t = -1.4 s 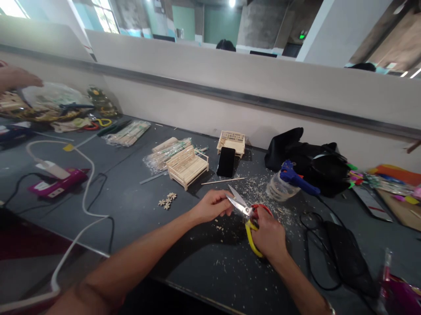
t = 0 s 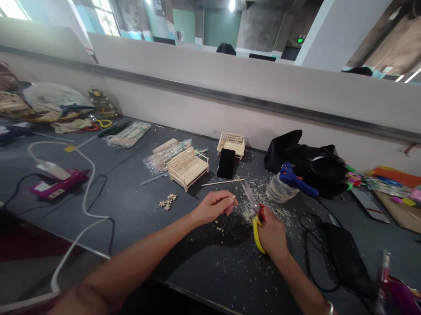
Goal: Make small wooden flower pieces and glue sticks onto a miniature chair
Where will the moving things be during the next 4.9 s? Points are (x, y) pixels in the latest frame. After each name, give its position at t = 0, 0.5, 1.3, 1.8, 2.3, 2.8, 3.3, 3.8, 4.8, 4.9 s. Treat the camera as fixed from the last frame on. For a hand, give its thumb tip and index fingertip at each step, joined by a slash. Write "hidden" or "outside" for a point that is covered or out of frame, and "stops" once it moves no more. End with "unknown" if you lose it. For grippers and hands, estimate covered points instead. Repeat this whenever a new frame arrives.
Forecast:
red and yellow handled scissors: (255, 209) (250, 213) (249, 215) (249, 215) (249, 215) (254, 211) (248, 217) (248, 217) (248, 215) (255, 211)
left hand: (238, 198)/(235, 209) (234, 201)/(229, 210) (240, 208)/(234, 213) (240, 207)/(234, 213) (238, 205)/(230, 214) (234, 201)/(225, 210) (234, 206)/(232, 207) (237, 209)/(234, 207) (235, 203)/(227, 213) (235, 200)/(228, 212)
right hand: (259, 216)/(254, 212) (255, 221)/(253, 219) (256, 221)/(253, 221) (256, 221)/(253, 220) (257, 220)/(252, 222) (255, 218)/(253, 214) (254, 224)/(254, 227) (255, 221)/(253, 224) (254, 221)/(251, 221) (255, 218)/(253, 214)

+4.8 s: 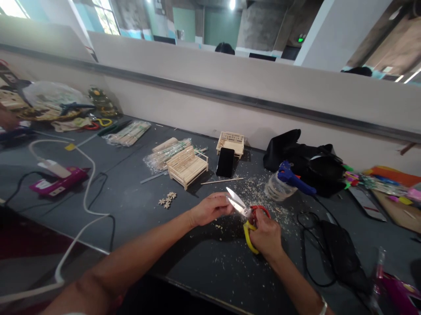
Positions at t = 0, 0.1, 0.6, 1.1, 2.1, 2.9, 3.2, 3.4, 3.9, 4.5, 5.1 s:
red and yellow handled scissors: (247, 214) (254, 209) (254, 209) (248, 213) (247, 213) (247, 214) (246, 213) (246, 215) (253, 208) (248, 212) (247, 212)
left hand: (234, 201)/(227, 211) (234, 198)/(227, 210) (233, 196)/(231, 203) (234, 198)/(232, 204) (230, 200)/(231, 205) (229, 200)/(232, 204) (228, 200)/(232, 206) (228, 201)/(231, 206) (233, 199)/(234, 203) (232, 196)/(232, 197) (228, 195)/(231, 201)
right hand: (253, 219)/(250, 220) (254, 216)/(252, 212) (254, 215)/(252, 210) (254, 220)/(251, 219) (253, 222)/(251, 220) (253, 221)/(251, 221) (253, 221)/(250, 221) (252, 223)/(250, 222) (256, 215)/(253, 214) (252, 219)/(249, 218) (254, 219)/(250, 218)

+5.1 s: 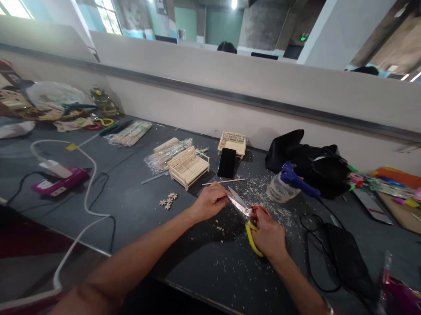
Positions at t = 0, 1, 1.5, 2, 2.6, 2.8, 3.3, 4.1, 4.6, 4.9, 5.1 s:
left hand: (229, 196)/(232, 203) (232, 197)/(226, 207) (233, 196)/(236, 198) (233, 199)/(234, 202) (234, 200)/(232, 204) (234, 201)/(232, 206) (234, 200)/(232, 205) (236, 198)/(235, 206) (234, 201)/(235, 204) stops

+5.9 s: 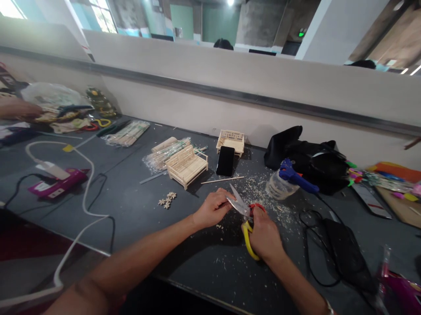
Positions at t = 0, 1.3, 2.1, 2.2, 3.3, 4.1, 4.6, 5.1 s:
red and yellow handled scissors: (247, 213) (255, 206) (248, 209) (248, 209) (249, 210) (259, 200) (256, 202) (255, 204)
left hand: (234, 203)/(236, 207) (235, 195)/(237, 202) (231, 197)/(234, 201) (231, 197)/(234, 200) (235, 197)/(229, 207) (217, 217)/(214, 220) (216, 217)/(216, 223) (236, 199)/(235, 198)
right hand: (248, 222)/(247, 217) (255, 212)/(253, 210) (253, 216)/(251, 216) (254, 216)/(252, 215) (254, 217)/(251, 216) (259, 208)/(256, 202) (258, 208)/(255, 206) (256, 210)/(254, 209)

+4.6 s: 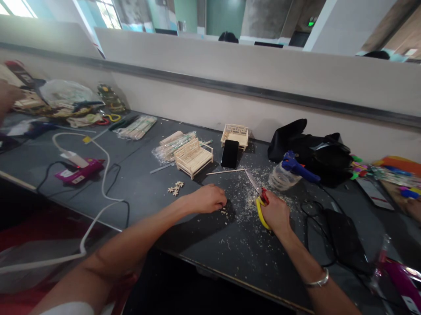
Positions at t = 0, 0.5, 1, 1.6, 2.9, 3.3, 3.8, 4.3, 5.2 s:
red and yellow handled scissors: (259, 192) (258, 195) (256, 198) (254, 199) (257, 196) (256, 196) (253, 197) stops
left hand: (221, 205)/(220, 210) (240, 187)/(239, 187) (238, 178)/(235, 178) (235, 175)/(233, 178) (238, 177)/(236, 174) (237, 177)/(235, 176) (239, 182)/(235, 183) (241, 185)/(236, 184) (243, 187)/(237, 186)
right hand: (260, 199)/(258, 197) (258, 200)/(256, 199) (256, 200)/(253, 201) (257, 204)/(255, 205) (258, 199)/(255, 199) (258, 198)/(256, 201) (256, 205)/(255, 206) stops

